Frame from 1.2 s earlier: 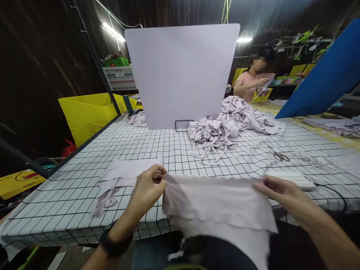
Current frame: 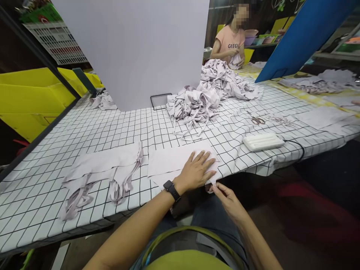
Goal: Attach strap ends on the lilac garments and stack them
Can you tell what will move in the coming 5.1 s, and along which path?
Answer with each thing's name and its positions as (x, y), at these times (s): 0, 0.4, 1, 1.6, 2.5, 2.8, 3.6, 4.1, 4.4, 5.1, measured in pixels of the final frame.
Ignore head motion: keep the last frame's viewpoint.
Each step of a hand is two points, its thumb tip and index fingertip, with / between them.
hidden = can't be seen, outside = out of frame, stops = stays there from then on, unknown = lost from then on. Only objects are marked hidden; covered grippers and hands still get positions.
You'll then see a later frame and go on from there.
small orange-handled tool: hidden hidden (251, 240) (216, 191) (216, 197) (217, 189) (206, 170) (207, 169) (207, 168) hidden
right hand: (213, 188)/(209, 194) (240, 235)/(242, 254) (276, 244)/(255, 233) (211, 181)/(207, 186) (209, 181)/(206, 191) (207, 172)/(207, 186) (199, 157)/(203, 170) (200, 156)/(206, 169) (197, 156)/(206, 169) (202, 185)/(206, 195)

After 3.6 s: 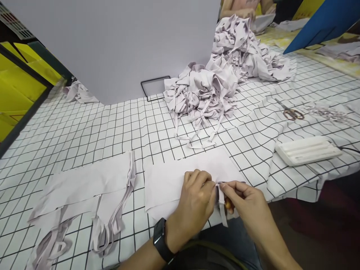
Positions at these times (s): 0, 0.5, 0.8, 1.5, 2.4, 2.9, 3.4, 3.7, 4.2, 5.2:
lilac strappy garment: (192, 178) (192, 178) (192, 178) (194, 184) (194, 196) (196, 197) (194, 198) (192, 207) (192, 202) (188, 208)
left hand: (214, 186)/(217, 192) (212, 187)/(215, 194) (211, 187)/(214, 197) (202, 200)/(207, 195) (181, 225)/(179, 208) (180, 224)/(179, 209) (180, 225)/(179, 209) (180, 225)/(179, 209) (179, 226)/(180, 208) outside/(202, 268)
right hand: (217, 182)/(221, 198) (217, 180)/(226, 197) (214, 182)/(226, 199) (221, 222)/(226, 234) outside (217, 254)/(210, 239) outside outside outside outside

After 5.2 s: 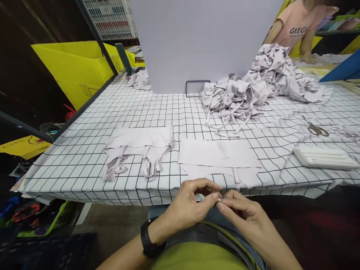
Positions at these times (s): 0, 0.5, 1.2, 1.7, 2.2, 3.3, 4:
small orange-handled tool: hidden (225, 214) (222, 190) (214, 171) (213, 168) (213, 169) hidden
left hand: (219, 195)/(224, 193) (212, 190)/(217, 197) (201, 169)/(204, 167) (201, 158)/(205, 160) (202, 159)/(204, 163) (202, 160)/(203, 167) (185, 157)/(193, 154)
right hand: (216, 204)/(211, 207) (214, 196)/(207, 199) (210, 174)/(211, 183) (209, 156)/(211, 169) (208, 154)/(210, 166) (204, 154)/(212, 167) (232, 152)/(236, 164)

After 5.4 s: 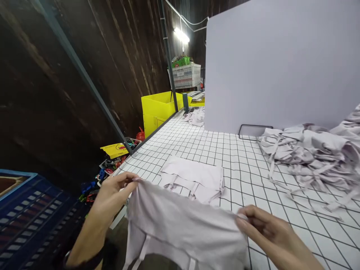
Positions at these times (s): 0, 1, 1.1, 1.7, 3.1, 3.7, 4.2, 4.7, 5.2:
lilac strappy garment: (186, 231) (193, 174) stops
lilac strappy garment: hidden hidden hidden (328, 152) (332, 212) outside outside outside (312, 228)
left hand: (140, 181)/(140, 180) (176, 154)/(177, 153) (195, 161)/(195, 159) (267, 186)/(273, 188) (289, 195)/(293, 203) (303, 231)/(309, 233) (290, 208)/(300, 203) (288, 202)/(280, 195) (244, 182)/(247, 182)

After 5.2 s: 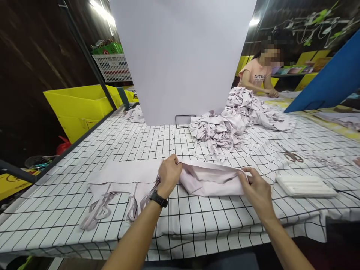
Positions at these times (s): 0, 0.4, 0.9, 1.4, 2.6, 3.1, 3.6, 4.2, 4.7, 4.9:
lilac strappy garment: (211, 180) (210, 175) (234, 209) (222, 214) (210, 201) (210, 200) (211, 200) (210, 199) (206, 200) (204, 200)
left hand: (176, 165)/(177, 165) (173, 161)/(177, 160) (157, 177)/(168, 163) (175, 199)/(191, 203) (227, 148)/(225, 151) (225, 150)/(224, 149) (222, 152)/(224, 149) (222, 151)/(223, 154) (215, 154)/(217, 156) (196, 169)/(198, 171)
right hand: (238, 170)/(240, 174) (231, 167)/(232, 170) unknown

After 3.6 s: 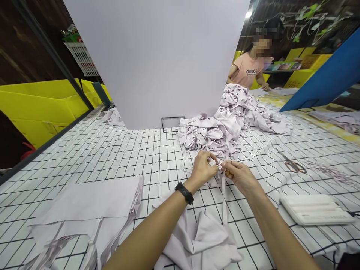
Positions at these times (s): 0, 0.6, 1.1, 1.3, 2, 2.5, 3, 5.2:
lilac strappy garment: (201, 238) (201, 239) (195, 239) (193, 239) (201, 233) (200, 233) (208, 251) outside
left hand: (216, 166)/(217, 164) (215, 165)/(216, 170) (206, 172)/(209, 174) (183, 192)/(186, 193) (161, 213)/(164, 204) (156, 210)/(157, 211) (158, 243)/(170, 237) outside

